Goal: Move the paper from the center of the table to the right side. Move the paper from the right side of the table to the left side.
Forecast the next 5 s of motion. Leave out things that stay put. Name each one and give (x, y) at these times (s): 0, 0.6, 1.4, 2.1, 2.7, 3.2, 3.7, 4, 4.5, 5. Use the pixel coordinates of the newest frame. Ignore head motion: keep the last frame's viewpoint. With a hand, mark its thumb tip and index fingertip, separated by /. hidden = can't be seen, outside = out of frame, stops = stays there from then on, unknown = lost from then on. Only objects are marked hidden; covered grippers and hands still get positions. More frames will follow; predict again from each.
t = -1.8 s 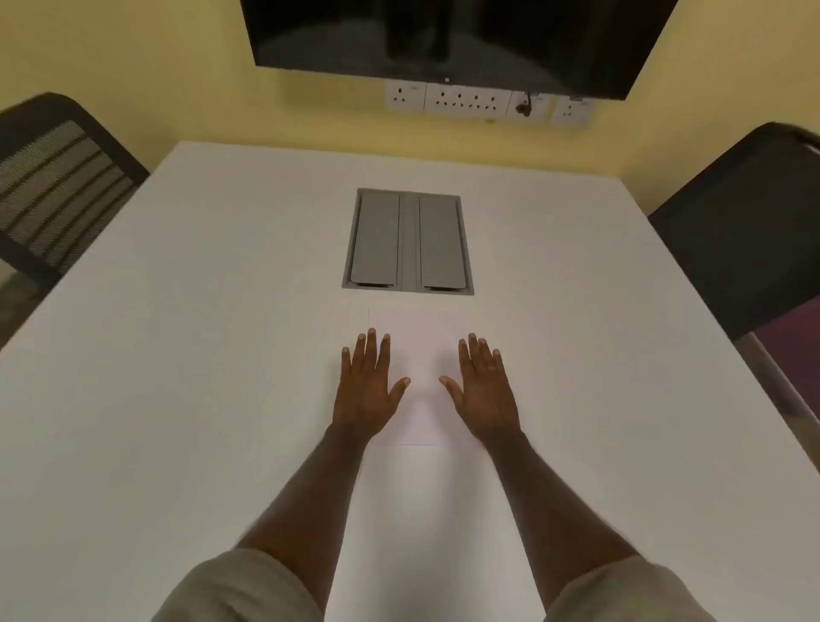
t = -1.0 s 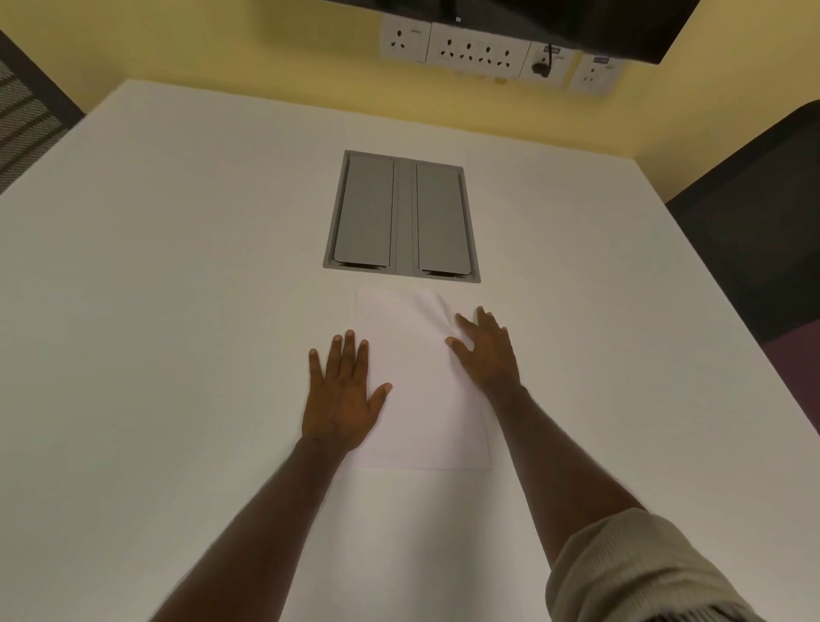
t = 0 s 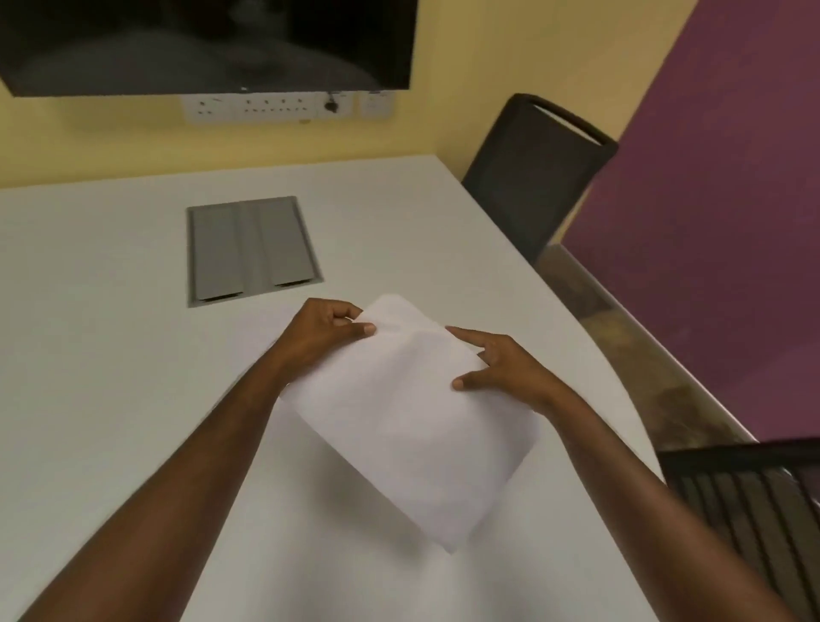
white paper sheet: (410, 417) (567, 513) (529, 497) hidden hidden hidden hidden hidden hidden hidden
white paper sheet: (260, 339) (260, 339) (260, 339) (260, 339) (250, 341) (155, 541) outside outside stops
left hand: (376, 329)/(368, 334) (500, 458)/(485, 462) (396, 386)/(386, 371) (257, 369)/(231, 349) (231, 363)/(178, 345) (66, 557)/(43, 499) outside outside outside outside
right hand: (453, 386)/(446, 327) (594, 484)/(586, 440) (496, 400)/(496, 377) (297, 326)/(307, 304) (280, 318)/(278, 298) (231, 456)/(221, 443) outside outside outside outside

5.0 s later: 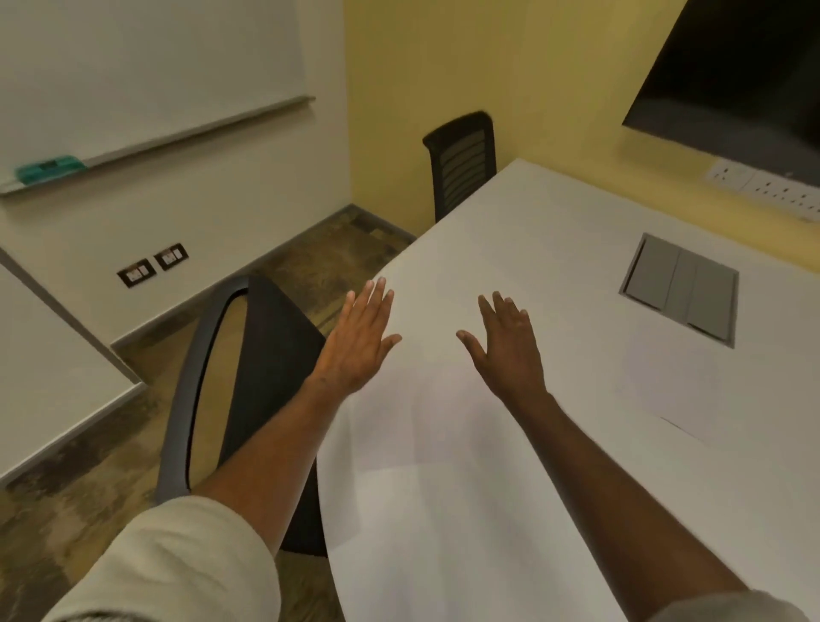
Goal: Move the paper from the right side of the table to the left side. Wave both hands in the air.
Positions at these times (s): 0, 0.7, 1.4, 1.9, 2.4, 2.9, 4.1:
left hand: (397, 335)/(385, 293) outside outside outside outside outside outside
right hand: (462, 328)/(486, 297) outside outside outside outside outside outside

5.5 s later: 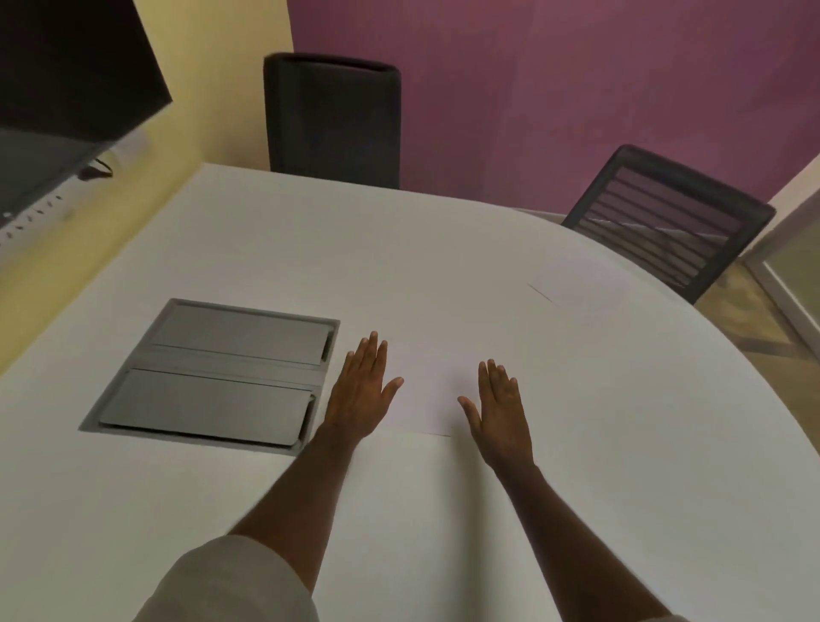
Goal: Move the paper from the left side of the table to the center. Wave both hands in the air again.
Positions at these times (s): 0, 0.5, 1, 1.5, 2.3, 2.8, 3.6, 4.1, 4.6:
white paper sheet: (423, 389) (423, 389) (423, 376) (354, 409) outside outside outside hidden hidden
left hand: (398, 380)/(382, 342) (398, 372)/(381, 346) (398, 371)/(379, 337) (294, 387)/(288, 397) outside outside outside outside unknown
right hand: (464, 396)/(486, 364) (459, 374)/(477, 351) (468, 378)/(473, 336) (434, 410)/(437, 368) outside outside outside (7, 552)/(159, 341) unknown

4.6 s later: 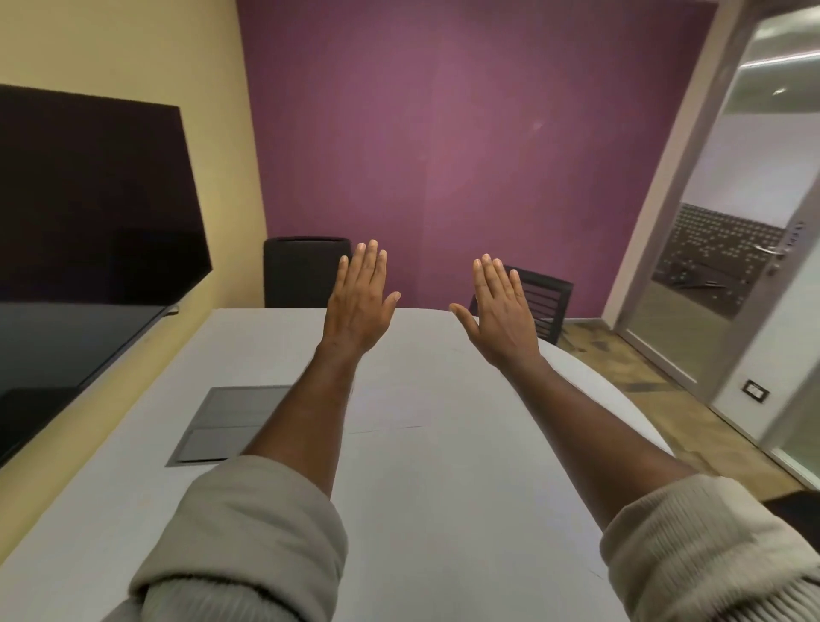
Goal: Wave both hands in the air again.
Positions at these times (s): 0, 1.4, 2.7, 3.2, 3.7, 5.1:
left hand: (394, 294)/(378, 254) outside outside (752, 234)/(742, 212) (676, 216)/(668, 199) (473, 190)/(465, 179)
right hand: (454, 304)/(482, 264) outside outside (790, 235)/(800, 217) (696, 214)/(701, 198) (482, 188)/(478, 176)

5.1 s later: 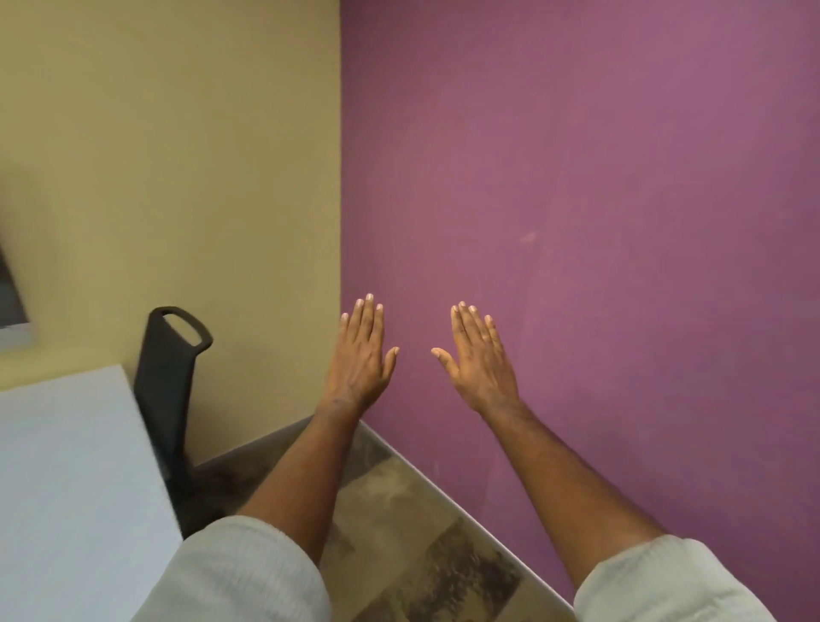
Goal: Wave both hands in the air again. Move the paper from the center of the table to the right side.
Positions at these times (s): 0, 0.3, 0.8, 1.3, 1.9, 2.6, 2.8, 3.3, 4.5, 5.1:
left hand: (394, 346)/(375, 306) (339, 319)/(319, 288) (232, 283)/(211, 260) (138, 285)/(107, 267) outside outside outside outside outside outside
right hand: (437, 349)/(459, 309) (372, 314)/(386, 283) (265, 276)/(276, 255) (158, 275)/(157, 255) outside outside outside outside outside outside

